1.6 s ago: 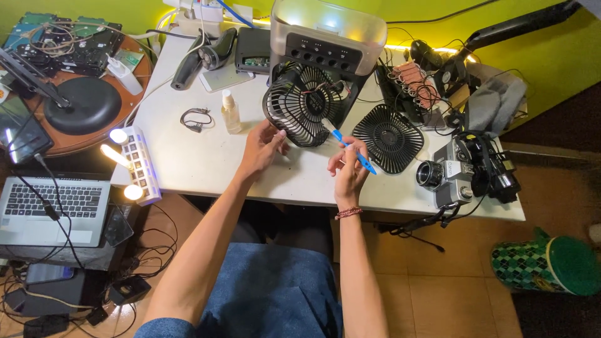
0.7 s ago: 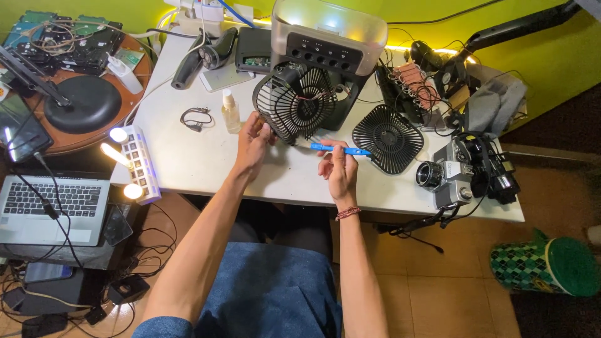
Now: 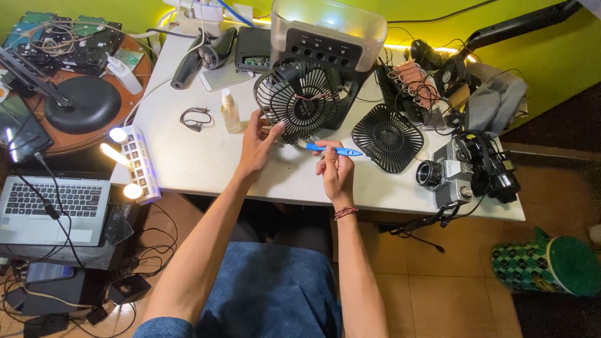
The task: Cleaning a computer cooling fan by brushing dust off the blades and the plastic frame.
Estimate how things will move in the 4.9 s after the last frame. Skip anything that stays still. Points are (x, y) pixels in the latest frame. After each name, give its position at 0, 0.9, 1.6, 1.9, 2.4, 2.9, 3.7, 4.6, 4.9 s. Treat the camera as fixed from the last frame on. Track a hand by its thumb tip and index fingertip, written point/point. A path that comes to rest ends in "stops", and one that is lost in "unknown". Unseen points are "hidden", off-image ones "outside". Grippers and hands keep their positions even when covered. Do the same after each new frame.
blue-handled brush: (330, 149) (337, 146) (345, 145) (354, 144) (357, 146) (356, 145) (358, 146) (354, 145) (364, 147)
left hand: (288, 123)/(273, 106) (280, 121)/(272, 109) stops
right hand: (333, 146)/(316, 145) (342, 147)/(328, 142) (349, 148)/(339, 138) (356, 148)/(351, 134) (358, 148)/(355, 134) (361, 146)/(348, 135) (361, 149)/(352, 135) (361, 147)/(349, 136) (370, 148)/(362, 136)

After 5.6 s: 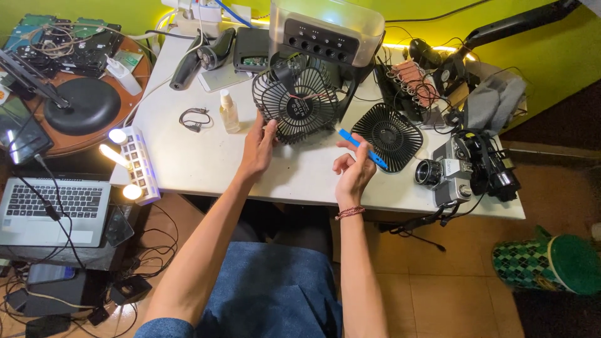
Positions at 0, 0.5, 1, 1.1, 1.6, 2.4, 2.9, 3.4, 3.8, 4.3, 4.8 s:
blue-handled brush: (357, 146) (359, 144) (359, 145) (350, 146) (341, 145) (339, 148) (349, 137) (339, 125) (340, 129) (342, 127) (347, 124)
cooler fan body with translucent tank: (321, 40) (321, 40) (321, 40) (321, 40) (320, 45) (317, 52) (319, 57) (317, 52) stops
left hand: (274, 120)/(269, 106) (273, 120)/(270, 106) (276, 120)/(268, 110) (278, 120)/(269, 110) (280, 121)/(271, 113) (271, 120)/(254, 101) stops
right hand: (365, 142)/(353, 137) (368, 143)/(355, 135) (365, 144)/(354, 137) (356, 143)/(343, 138) (346, 143)/(332, 139) (355, 144)/(336, 136) (357, 142)/(349, 129) (347, 123)/(334, 119) (347, 126)/(332, 122) (352, 125)/(337, 122) (354, 126)/(344, 117)

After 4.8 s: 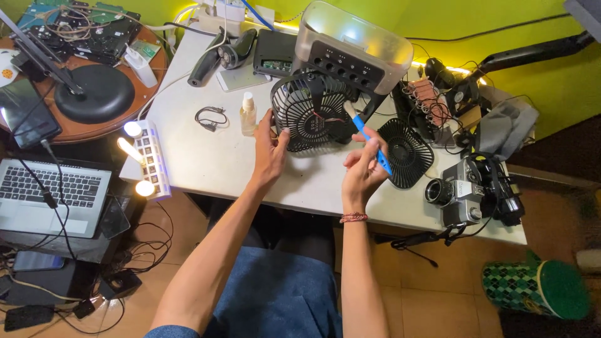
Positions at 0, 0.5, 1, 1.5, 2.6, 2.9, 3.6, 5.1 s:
blue-handled brush: (368, 139) (375, 163) (363, 154) (351, 152) (355, 156) (358, 152) (366, 159) (333, 153)
black fan housing with pale blades: (312, 113) (304, 111) (304, 110) (323, 115) (319, 125) (319, 124) (325, 123) (324, 121)
small clear spray bottle: (248, 115) (248, 115) (248, 115) (248, 115) (248, 115) (248, 115) (248, 115) (285, 139)
left hand: (287, 129)/(271, 108) (288, 130)/(272, 114) (305, 138)/(283, 125) (315, 150)/(309, 130) (273, 144)/(274, 116) (278, 144)/(278, 114) (278, 142)/(279, 113) (292, 149)/(288, 108)
right hand: (376, 141)/(365, 131) (389, 165)/(377, 162) (367, 157)/(361, 147) (344, 153)/(341, 146) (336, 157)/(356, 144) (336, 156)/(356, 143) (350, 161)/(359, 158) (344, 156)/(340, 154)

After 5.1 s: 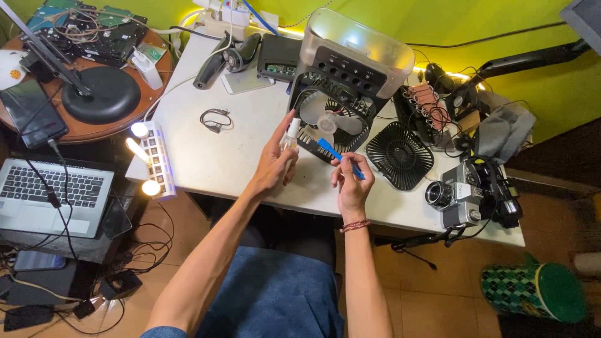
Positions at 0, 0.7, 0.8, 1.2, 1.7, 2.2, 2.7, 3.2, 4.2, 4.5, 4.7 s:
blue-handled brush: (335, 154) (335, 153) (334, 151) (334, 152) (327, 150) (325, 146) (319, 146) (321, 149) (337, 151) (338, 152) (332, 158)
small clear spray bottle: (289, 140) (292, 144) (291, 140) (260, 127) stops
left hand: (296, 150)/(292, 110) (303, 154)/(301, 123) (300, 150)/(296, 113) (275, 130)/(260, 105) (292, 163)/(292, 139) (293, 158)/(284, 125) stops
right hand: (346, 157)/(342, 156) (345, 157)/(342, 155) (345, 158)/(343, 155) (339, 157)/(340, 153) (334, 156)/(330, 151) (328, 150)/(325, 146) (320, 151)/(316, 149) (327, 151)/(322, 151) (344, 150)/(340, 148) (344, 151)/(338, 151) (341, 151)/(332, 156)

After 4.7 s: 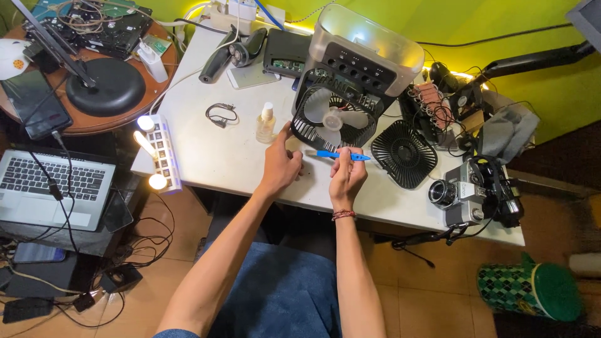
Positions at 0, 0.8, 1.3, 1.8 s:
blue-handled brush: (337, 155) (348, 160) (346, 161) (360, 159)
right hand: (346, 148)/(337, 153) (357, 156)/(349, 160) (353, 158)/(343, 161) (359, 166)/(354, 159)

